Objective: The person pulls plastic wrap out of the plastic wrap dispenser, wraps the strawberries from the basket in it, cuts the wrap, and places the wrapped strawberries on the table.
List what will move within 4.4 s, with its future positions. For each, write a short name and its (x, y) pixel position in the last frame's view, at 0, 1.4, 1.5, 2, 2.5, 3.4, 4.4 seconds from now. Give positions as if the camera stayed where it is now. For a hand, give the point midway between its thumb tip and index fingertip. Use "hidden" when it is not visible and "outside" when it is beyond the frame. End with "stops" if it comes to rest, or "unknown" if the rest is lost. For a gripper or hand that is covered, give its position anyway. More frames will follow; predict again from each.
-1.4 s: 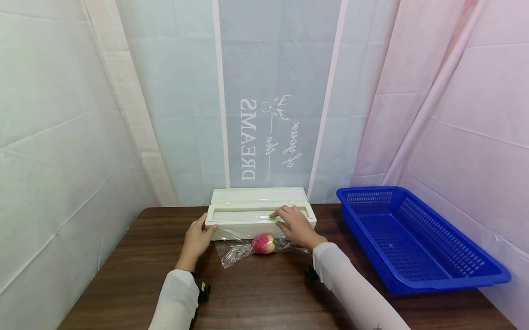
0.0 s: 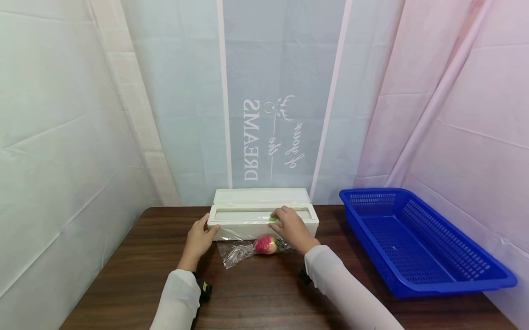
green sliding cutter: (274, 218) (269, 218) (268, 218) (267, 218) (266, 219) (261, 219) (260, 218)
right hand: (273, 224) (271, 224) (271, 224) (270, 223) (269, 223) (264, 224) (260, 223)

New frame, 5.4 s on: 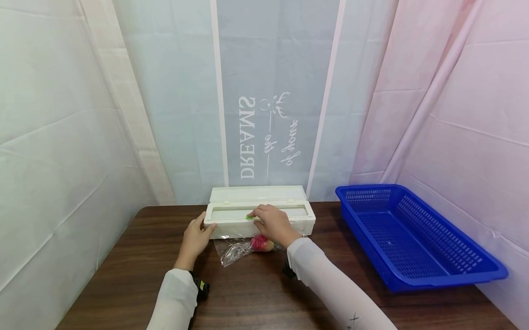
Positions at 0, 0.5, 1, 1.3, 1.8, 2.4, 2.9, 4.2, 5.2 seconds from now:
green sliding cutter: (250, 216) (247, 217) (243, 218) (243, 218) (243, 217) (242, 217) (239, 218) stops
right hand: (254, 221) (253, 221) (251, 220) (249, 222) (243, 220) (243, 222) (241, 221) (236, 220) (235, 222)

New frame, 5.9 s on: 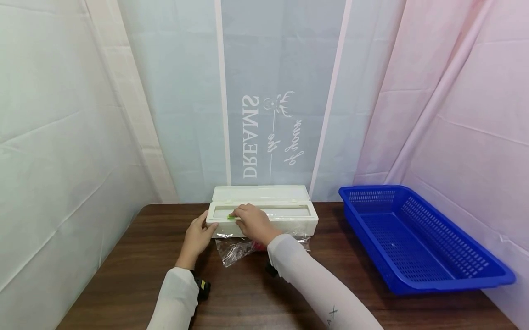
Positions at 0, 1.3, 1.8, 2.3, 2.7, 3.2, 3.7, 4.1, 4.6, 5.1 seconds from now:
green sliding cutter: (232, 217) (228, 217) (227, 218) (223, 218) (220, 216) (219, 217) (216, 218) (213, 217) stops
right hand: (235, 221) (228, 220) (229, 222) (227, 221) (226, 220) (225, 220) (223, 220) (222, 222) (230, 215) (259, 212)

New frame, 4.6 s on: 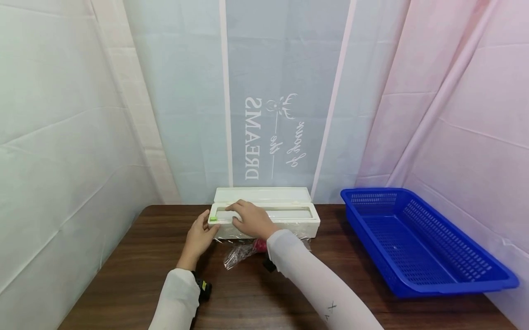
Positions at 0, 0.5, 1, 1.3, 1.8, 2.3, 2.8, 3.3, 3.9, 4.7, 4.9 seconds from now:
red strawberry: (262, 245) (262, 245) (262, 245) (266, 243) (266, 243) (268, 253) (267, 260) (268, 260) stops
clear plastic wrap sheet: (246, 250) (246, 250) (246, 250) (252, 242) (253, 245) (254, 251) (253, 258) (255, 259) (257, 262) (254, 266) (252, 268)
left hand: (216, 218) (221, 213) (246, 221) (264, 240) (264, 249) (264, 258) (254, 265) (258, 263) (270, 265) (266, 259) (263, 261)
right hand: (232, 216) (261, 214) (275, 223) (273, 237) (271, 246) (273, 256) (273, 262) (275, 260) (275, 264) (277, 263) (276, 268)

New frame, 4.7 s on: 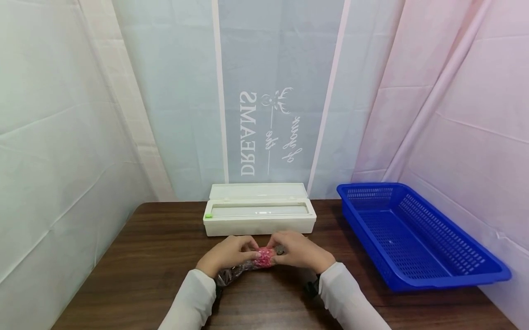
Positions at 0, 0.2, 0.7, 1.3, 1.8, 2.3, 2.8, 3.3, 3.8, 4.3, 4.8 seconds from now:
red strawberry: (264, 258) (264, 261) (263, 258) (264, 256) (263, 258) (264, 252) (265, 248) (265, 248) (267, 247) (264, 242) (264, 241)
clear plastic wrap sheet: (250, 263) (248, 265) (249, 262) (251, 253) (252, 255) (252, 250) (251, 247) (253, 247) (255, 248) (252, 243) (250, 242)
left hand: (262, 256) (258, 257) (256, 253) (263, 258) (264, 261) (262, 256) (265, 248) (269, 252) (270, 251) (268, 247) (267, 245)
right hand: (273, 259) (272, 265) (270, 262) (270, 256) (270, 259) (266, 254) (268, 255) (269, 254) (271, 252) (275, 244) (278, 241)

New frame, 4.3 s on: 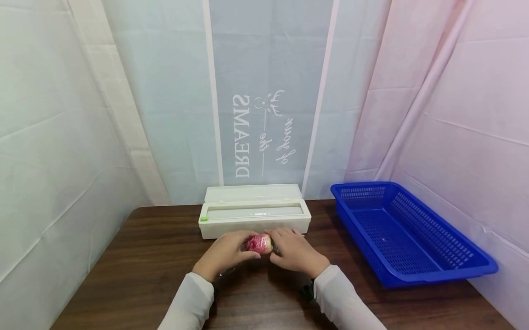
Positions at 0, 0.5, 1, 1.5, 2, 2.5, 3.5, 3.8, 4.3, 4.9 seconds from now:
red strawberry: (260, 243) (259, 242) (260, 238) (261, 230) (257, 226) (259, 224) (262, 223) (263, 224) (266, 227) (269, 228)
clear plastic wrap sheet: (248, 245) (246, 244) (245, 241) (244, 236) (240, 236) (240, 239) (239, 258) (239, 259) (241, 261) (244, 261)
left hand: (264, 248) (263, 246) (263, 242) (264, 235) (259, 231) (261, 229) (265, 228) (266, 230) (269, 231) (271, 233)
right hand: (271, 245) (273, 242) (278, 239) (278, 233) (278, 224) (279, 223) (278, 228) (276, 233) (271, 237) (268, 246)

